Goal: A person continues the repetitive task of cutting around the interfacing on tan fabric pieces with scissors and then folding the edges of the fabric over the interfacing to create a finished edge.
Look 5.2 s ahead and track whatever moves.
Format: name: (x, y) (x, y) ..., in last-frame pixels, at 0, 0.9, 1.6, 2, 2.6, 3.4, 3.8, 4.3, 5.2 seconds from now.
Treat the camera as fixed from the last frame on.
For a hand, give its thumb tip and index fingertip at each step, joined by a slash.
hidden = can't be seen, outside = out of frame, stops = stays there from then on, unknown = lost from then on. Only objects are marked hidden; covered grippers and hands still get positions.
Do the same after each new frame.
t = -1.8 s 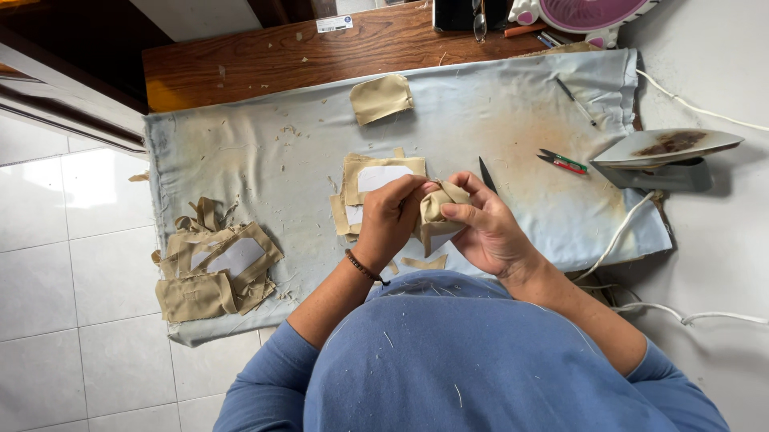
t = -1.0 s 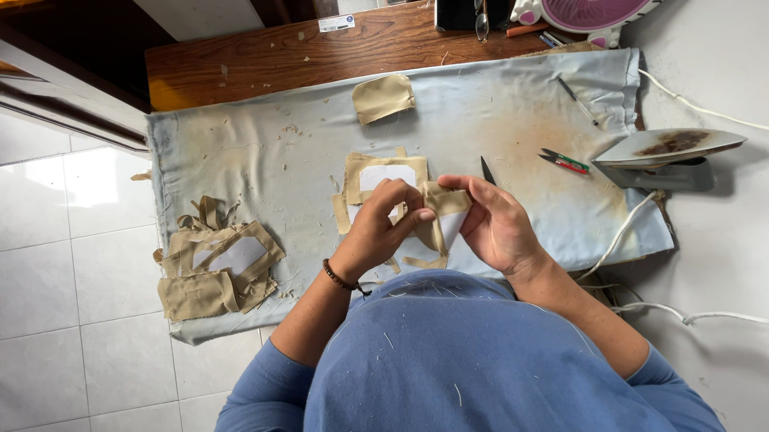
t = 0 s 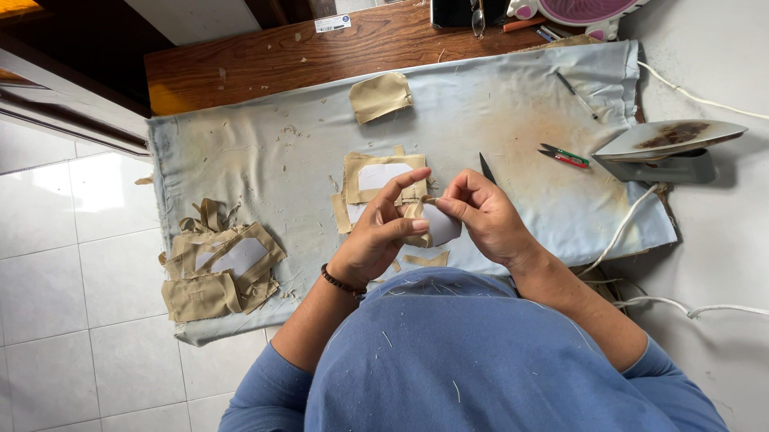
tan fabric pocket flap: (430, 218) (428, 195) (410, 190) (417, 192) (403, 204) (405, 213) (441, 200) (417, 197) (424, 217)
left hand: (426, 230)/(426, 178) (413, 186)/(407, 187) (402, 182)/(403, 178) (397, 185)/(409, 171) (396, 186)/(389, 169) (395, 194)/(397, 191) (381, 218)/(407, 159) (420, 202)/(408, 159) (417, 208)/(412, 199)
right hand: (443, 206)/(450, 212) (436, 212)/(441, 211) (421, 216)/(422, 215) (437, 207)/(438, 213) (435, 201)/(439, 206) (432, 216)/(435, 223) (461, 194)/(465, 192) (441, 210)/(450, 202) (435, 189)/(436, 185)

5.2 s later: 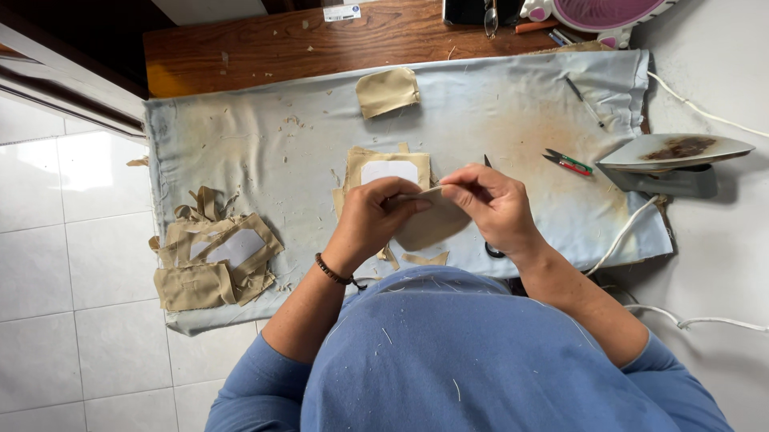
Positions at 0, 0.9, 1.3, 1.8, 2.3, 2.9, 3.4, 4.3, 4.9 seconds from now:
tan fabric pocket flap: (430, 218) (434, 198) (430, 199) (412, 184) (387, 139) (391, 96) stops
tan fabric piece with white interfacing: (389, 172) (389, 172) (389, 172) (389, 172) (389, 172) (355, 137) (389, 155) (424, 199) (379, 210)
large black scissors: (489, 163) (489, 163) (489, 163) (489, 163) (489, 163) (489, 163) (489, 163) (509, 211) (471, 273)
left hand: (426, 210)/(420, 200) (394, 185)/(398, 186) (398, 187)/(397, 177) (369, 174)/(370, 172) (331, 166)/(330, 161) (377, 192)/(374, 176) (400, 194)/(392, 168) (422, 203)/(421, 188) (391, 204)/(383, 178)
right hand: (445, 193)/(447, 188) (469, 181)/(471, 181) (461, 185)/(465, 185) (444, 173)/(447, 181) (411, 124)/(415, 131) (406, 142)/(410, 132) (417, 225)/(406, 217) (499, 253)/(512, 242) (513, 301)/(504, 282)

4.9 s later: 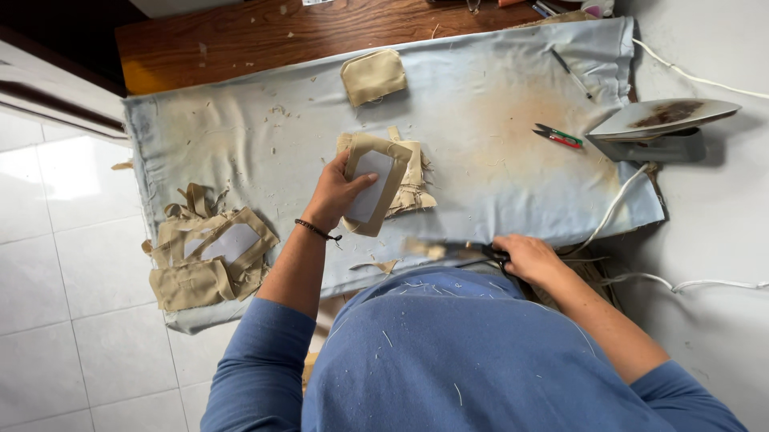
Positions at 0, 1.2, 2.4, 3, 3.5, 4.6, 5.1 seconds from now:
tan fabric piece with white interfacing: (369, 184) (455, 186) (525, 204) (513, 198) (479, 187) (457, 196) (457, 194)
large black scissors: (466, 248) (538, 214) (614, 230) (602, 228) (559, 225) (522, 238) (523, 228)
left hand: (381, 185)/(372, 160) (474, 184)/(468, 170) (548, 204)/(541, 178) (537, 199)/(530, 180) (500, 188)/(496, 171) (481, 202)/(478, 189) (481, 198)/(478, 187)
right hand: (509, 275)/(499, 257) (545, 268)/(553, 254) (609, 281)/(608, 266) (599, 279)/(601, 267) (555, 279)/(563, 272) (511, 288)/(526, 290) (510, 278)/(529, 284)

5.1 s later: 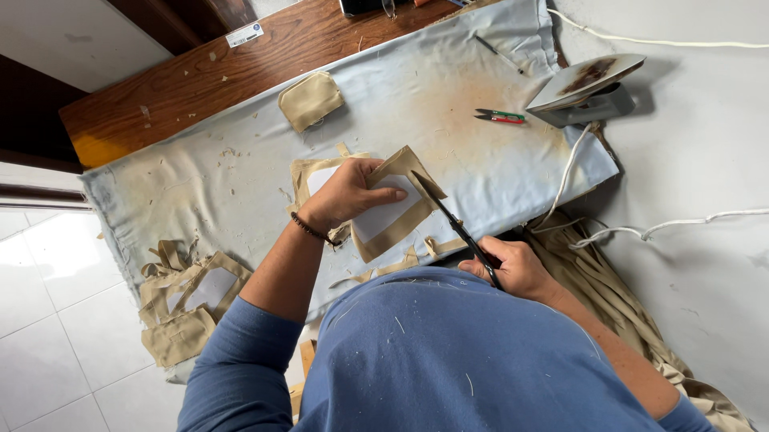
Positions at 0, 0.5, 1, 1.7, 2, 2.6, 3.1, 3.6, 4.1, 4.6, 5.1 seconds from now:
tan fabric piece with white interfacing: (389, 206) (378, 212) (385, 218) (393, 224) (395, 227) (397, 231) (396, 234) (409, 239) (417, 184) (373, 166) (377, 166)
large black scissors: (457, 224) (465, 230) (473, 229) (476, 228) (476, 229) (474, 236) (471, 238) (495, 181) (516, 172) (458, 220) (445, 216)
left hand: (410, 205)/(407, 195) (403, 205)/(401, 200) (415, 216)/(414, 206) (423, 224)/(423, 213) (424, 227)/(422, 215) (429, 235)/(426, 223) (429, 237)/(429, 225) (447, 236)/(442, 224) (370, 232)/(408, 186) (392, 177)/(383, 159) (381, 170)/(376, 158)
right hand: (463, 271)/(483, 273) (482, 279)/(495, 274) (490, 276)/(506, 271) (494, 278)/(518, 271) (490, 276)/(517, 270) (487, 281)/(517, 277) (485, 287)/(511, 279) (446, 256)/(464, 239) (448, 206)/(469, 210) (458, 268)/(469, 269) (440, 267)/(457, 262)

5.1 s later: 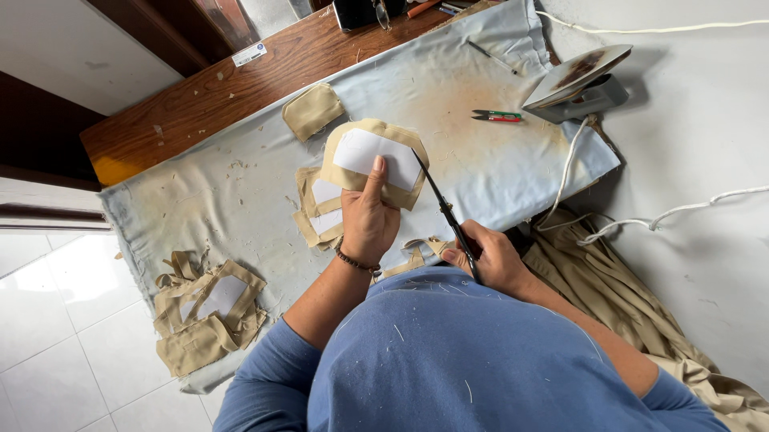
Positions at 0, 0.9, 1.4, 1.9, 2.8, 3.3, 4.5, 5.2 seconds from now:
tan fabric piece with white interfacing: (376, 161) (370, 158) (375, 161) (377, 161) (385, 161) (389, 164) (389, 170) (394, 176)
large black scissors: (446, 209) (448, 206) (448, 206) (461, 214) (463, 215) (460, 213) (450, 204) (448, 204)
left hand: (380, 165)/(375, 154) (373, 164)/(367, 152) (380, 166)/(376, 153) (393, 171)/(380, 155) (406, 181)/(397, 163) (412, 185)/(403, 166) (398, 170)/(393, 163) (403, 181)/(396, 167)
right hand: (444, 259)/(461, 255) (443, 254)/(463, 258) (443, 252)/(463, 258) (462, 262)/(478, 263) (466, 263)/(487, 263) (462, 263)/(484, 262) (453, 255)/(477, 257) (447, 255)/(469, 256)

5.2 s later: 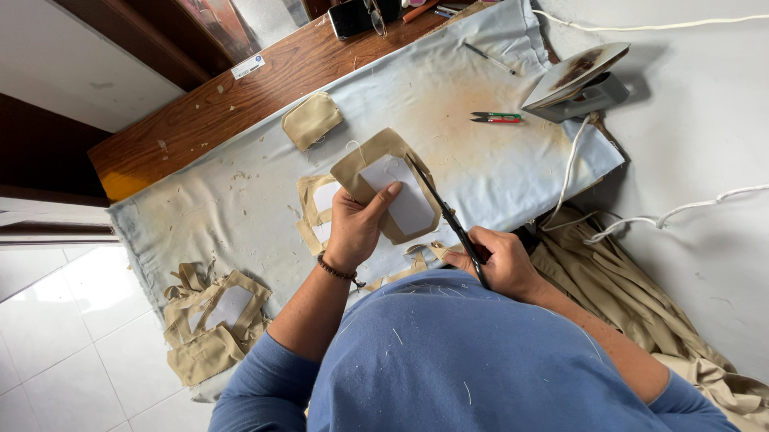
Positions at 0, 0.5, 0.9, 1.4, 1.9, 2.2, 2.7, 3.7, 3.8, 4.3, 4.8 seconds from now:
tan fabric piece with white interfacing: (392, 187) (393, 188) (399, 208) (401, 210) (400, 211) (403, 214) (386, 224) (384, 230) (384, 232) (396, 232) (408, 235)
large black scissors: (447, 212) (449, 216) (458, 218) (461, 221) (464, 223) (462, 222) (465, 229) (463, 232) (460, 231) (462, 228) (471, 231)
left hand: (400, 192)/(393, 178) (396, 182)/(395, 180) (402, 187)/(400, 195) (405, 188)/(406, 193) (405, 187)/(406, 192) (407, 193)/(405, 200) (403, 208)/(395, 208) (408, 202)/(406, 209) (415, 206)/(412, 212) (418, 204)/(418, 209) (433, 209)/(432, 211)
right hand: (448, 263)/(470, 264) (450, 263)/(472, 267) (463, 266)/(482, 268) (467, 272)/(488, 270) (469, 272)/(493, 274) (466, 272)/(489, 273) (476, 279)/(496, 277) (477, 279)/(500, 274) (475, 279)/(498, 274) (474, 280)/(496, 275) (479, 275)/(503, 278)

